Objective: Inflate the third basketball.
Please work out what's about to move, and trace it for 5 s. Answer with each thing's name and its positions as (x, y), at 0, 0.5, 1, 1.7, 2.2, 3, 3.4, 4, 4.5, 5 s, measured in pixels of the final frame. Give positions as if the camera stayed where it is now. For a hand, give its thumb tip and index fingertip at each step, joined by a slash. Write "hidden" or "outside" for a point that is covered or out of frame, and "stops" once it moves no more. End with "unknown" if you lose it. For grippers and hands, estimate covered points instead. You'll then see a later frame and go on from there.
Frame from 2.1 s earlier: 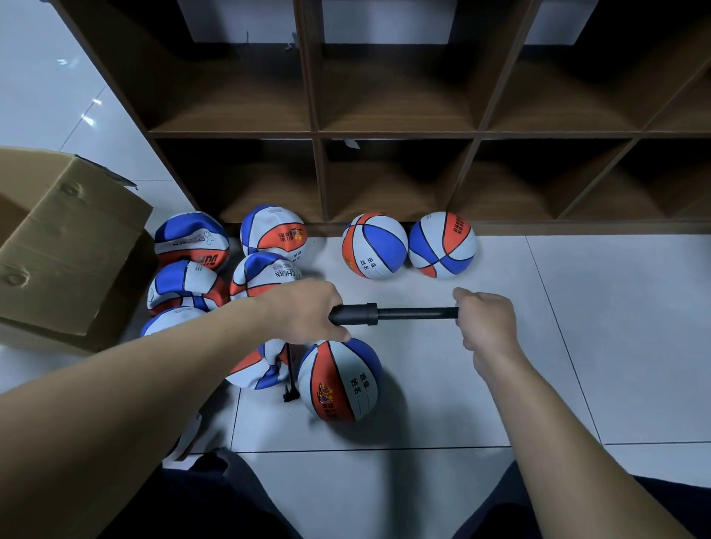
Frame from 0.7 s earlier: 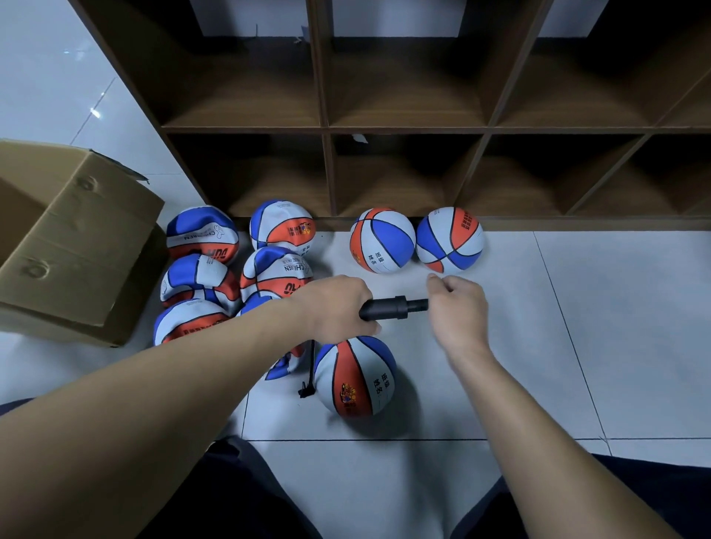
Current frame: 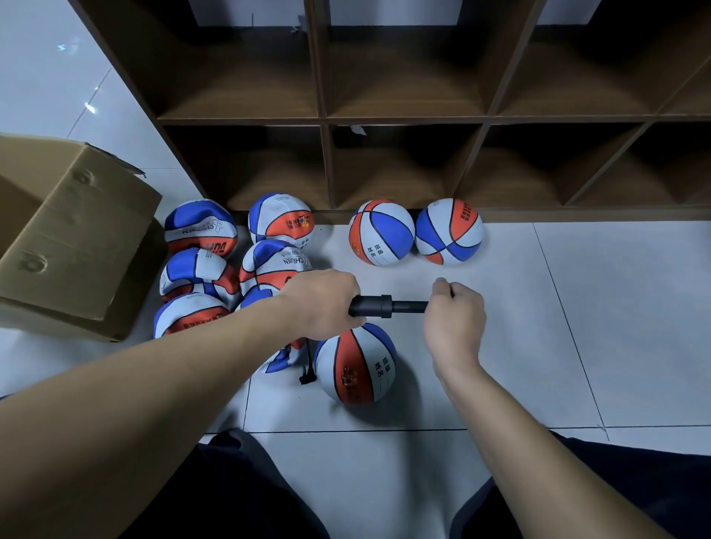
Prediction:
black hand pump with hose: (366, 306) (376, 314) (351, 306) (370, 303) (376, 306) (351, 293) (365, 298) (370, 301) (348, 291) (366, 295)
left hand: (362, 312)/(340, 312) (371, 321)/(352, 320) (350, 323)/(325, 319) (360, 308)/(344, 311) (366, 312)/(350, 315) (345, 300)/(328, 299) (359, 301)/(341, 303) (366, 309)/(346, 308) (345, 304)/(324, 303) (357, 299)/(341, 301)
right hand: (443, 287)/(446, 312) (419, 290)/(414, 317) (454, 293)/(469, 307) (434, 277)/(437, 303) (413, 276)/(412, 305) (458, 272)/(463, 294) (432, 273)/(431, 299) (408, 273)/(407, 297) (456, 263)/(469, 287) (433, 270)/(432, 295)

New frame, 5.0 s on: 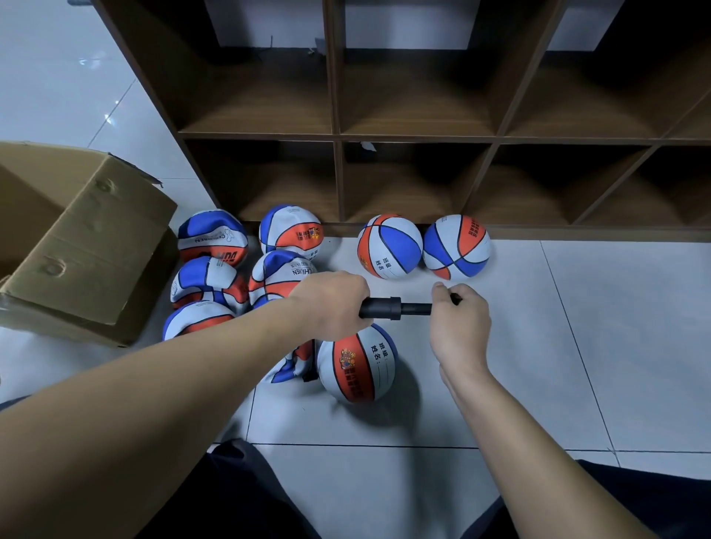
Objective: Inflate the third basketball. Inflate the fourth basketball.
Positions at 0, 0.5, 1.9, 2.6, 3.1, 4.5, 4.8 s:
black hand pump with hose: (375, 308) (384, 313) (382, 318) (358, 312) (362, 305) (345, 289) (328, 293)
red, white and blue basketball: (358, 363) (358, 363) (358, 363) (358, 363) (358, 363) (345, 366) (378, 348)
left hand: (366, 311)/(351, 313) (378, 321)/(362, 319) (370, 320)/(356, 322) (356, 325)/(335, 324) (353, 306)/(339, 306) (345, 306)/(327, 305) (330, 310)/(310, 308)
right hand: (442, 285)/(442, 309) (420, 285)/(416, 308) (425, 293)/(421, 321) (460, 285)/(470, 311) (461, 289)/(464, 310) (330, 411)/(317, 367) (373, 396)/(372, 318)

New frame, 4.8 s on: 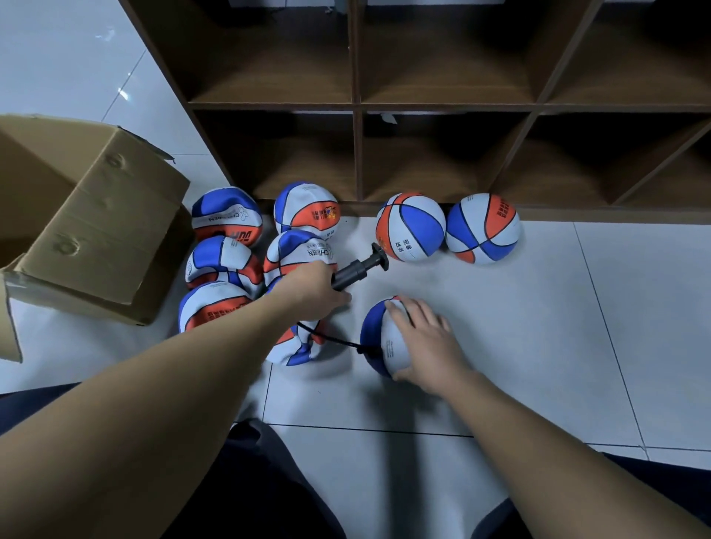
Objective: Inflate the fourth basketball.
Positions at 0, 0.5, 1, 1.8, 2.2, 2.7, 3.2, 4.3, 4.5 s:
black hand pump with hose: (345, 277) (382, 302) (391, 298) (440, 210) (450, 208) (459, 213) (403, 218) (255, 263) (261, 267)
red, white and blue basketball: (400, 338) (409, 331) (411, 329) (508, 314) (574, 241) (560, 223) (556, 232) stops
red, white and blue basketball: (297, 340) (297, 340) (297, 340) (297, 340) (297, 340) (297, 340) (297, 340) (280, 332) (280, 339)
left hand: (348, 295)/(327, 293) (391, 329)/(370, 324) (380, 326)/(377, 321) (441, 249)/(428, 239) (451, 239)/(440, 234) (458, 243)/(455, 236) (406, 249)/(397, 240) (241, 292)/(242, 283) (248, 291)/(248, 286)
right hand: (392, 384)/(391, 304) (380, 348)/(414, 291) (382, 357)/(410, 291) (482, 334)/(524, 276) (545, 258)/(597, 211) (537, 246)/(578, 194) (514, 198)/(525, 189) (281, 347)/(304, 294) (290, 361)/(296, 313)

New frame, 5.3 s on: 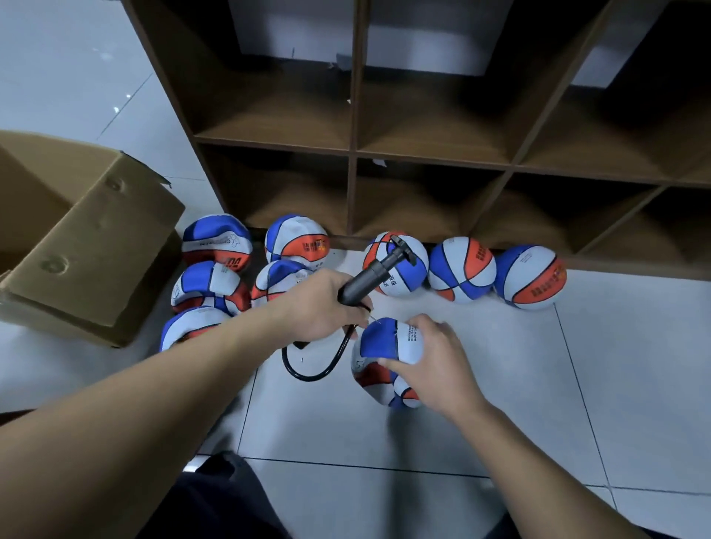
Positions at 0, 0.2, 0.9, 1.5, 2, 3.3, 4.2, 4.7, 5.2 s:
black hand pump with hose: (362, 286) (358, 286) (352, 282) (355, 278) (348, 279) (355, 283) (373, 296) (368, 316) (371, 315)
red, white and blue basketball: (390, 362) (383, 362) (379, 355) (378, 350) (374, 351) (377, 361) (382, 363) (380, 384) (381, 379)
left hand: (361, 316)/(364, 308) (365, 317)/(360, 305) (360, 310)/(361, 304) (362, 306)/(362, 298) (356, 305)/(355, 296) (358, 312)/(356, 301) (371, 321)/(364, 313) (356, 337)/(353, 333) (361, 334)/(354, 328)
right hand: (376, 363)/(404, 338) (366, 356)/(395, 332) (362, 340)/(391, 330) (362, 333)/(393, 326) (357, 330)/(387, 321) (363, 334)/(384, 328) (366, 339)/(391, 337) (370, 391)/(383, 370) (437, 323)/(422, 337)

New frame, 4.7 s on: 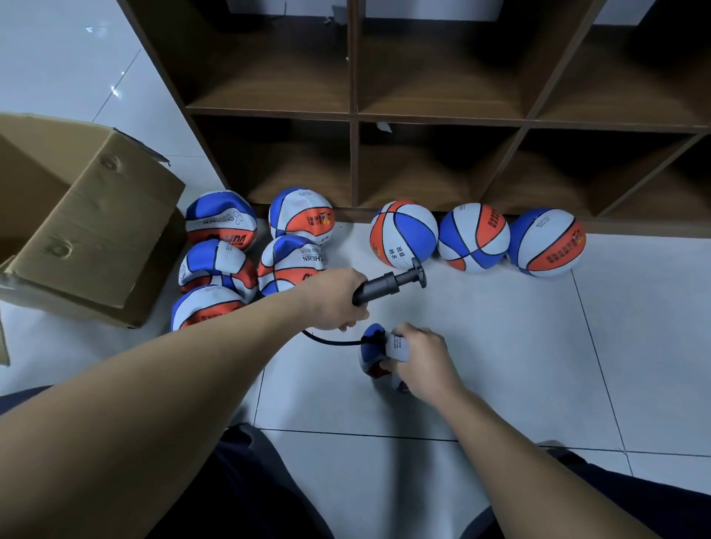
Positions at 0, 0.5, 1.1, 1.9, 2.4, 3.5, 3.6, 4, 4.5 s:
black hand pump with hose: (374, 289) (377, 288) (382, 307) (384, 305) (392, 310) (381, 305) (383, 308) (393, 312) (395, 309)
left hand: (362, 310)/(359, 307) (367, 307)/(360, 302) (369, 319)/(359, 313) (380, 310)/(360, 309) (389, 314)/(373, 312) (375, 313)/(356, 312) (377, 313)/(357, 312) (386, 318)/(368, 315) (387, 317)/(370, 315)
right hand: (380, 363)/(392, 343) (446, 293)/(431, 308) (444, 295)/(447, 314) (456, 290)/(459, 316) (434, 289)/(429, 316) (467, 294)/(473, 316) (461, 294)/(465, 317) (437, 290)/(434, 318) (450, 291)/(453, 316)

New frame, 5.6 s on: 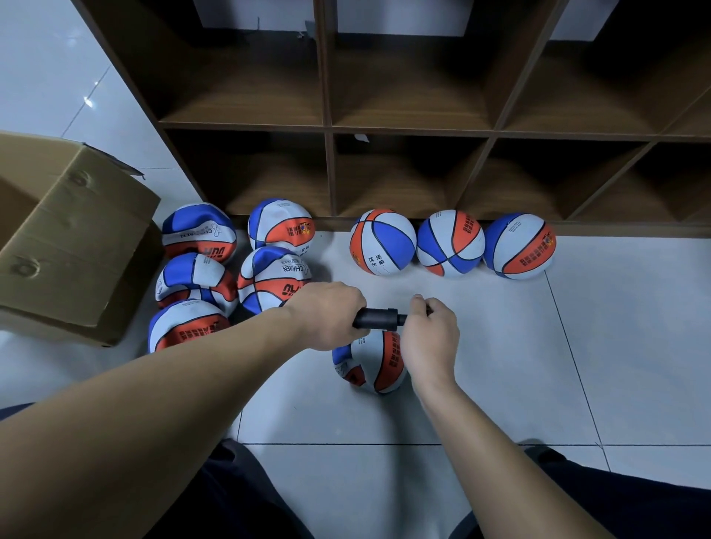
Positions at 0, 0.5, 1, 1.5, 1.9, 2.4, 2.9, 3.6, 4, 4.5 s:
black hand pump with hose: (371, 319) (370, 320) (353, 317) (361, 319) (367, 324) (355, 318) (362, 317) (373, 322) (357, 317) (365, 314)
left hand: (364, 323)/(346, 322) (364, 326)/(347, 323) (348, 323)/(332, 322) (354, 322)/(337, 322) (361, 331)/(345, 329) (348, 326)/(335, 324) (356, 321)/(340, 322) (365, 328)/(349, 327) (352, 327)/(337, 323) (365, 320)/(346, 317)
right hand: (422, 298)/(414, 322) (404, 300)/(410, 323) (454, 307)/(462, 326) (425, 302)/(421, 328) (406, 301)/(403, 329) (458, 314)/(474, 325) (435, 310)/(441, 328) (408, 302)/(405, 326) (463, 309)/(480, 319) (441, 303)/(449, 320)

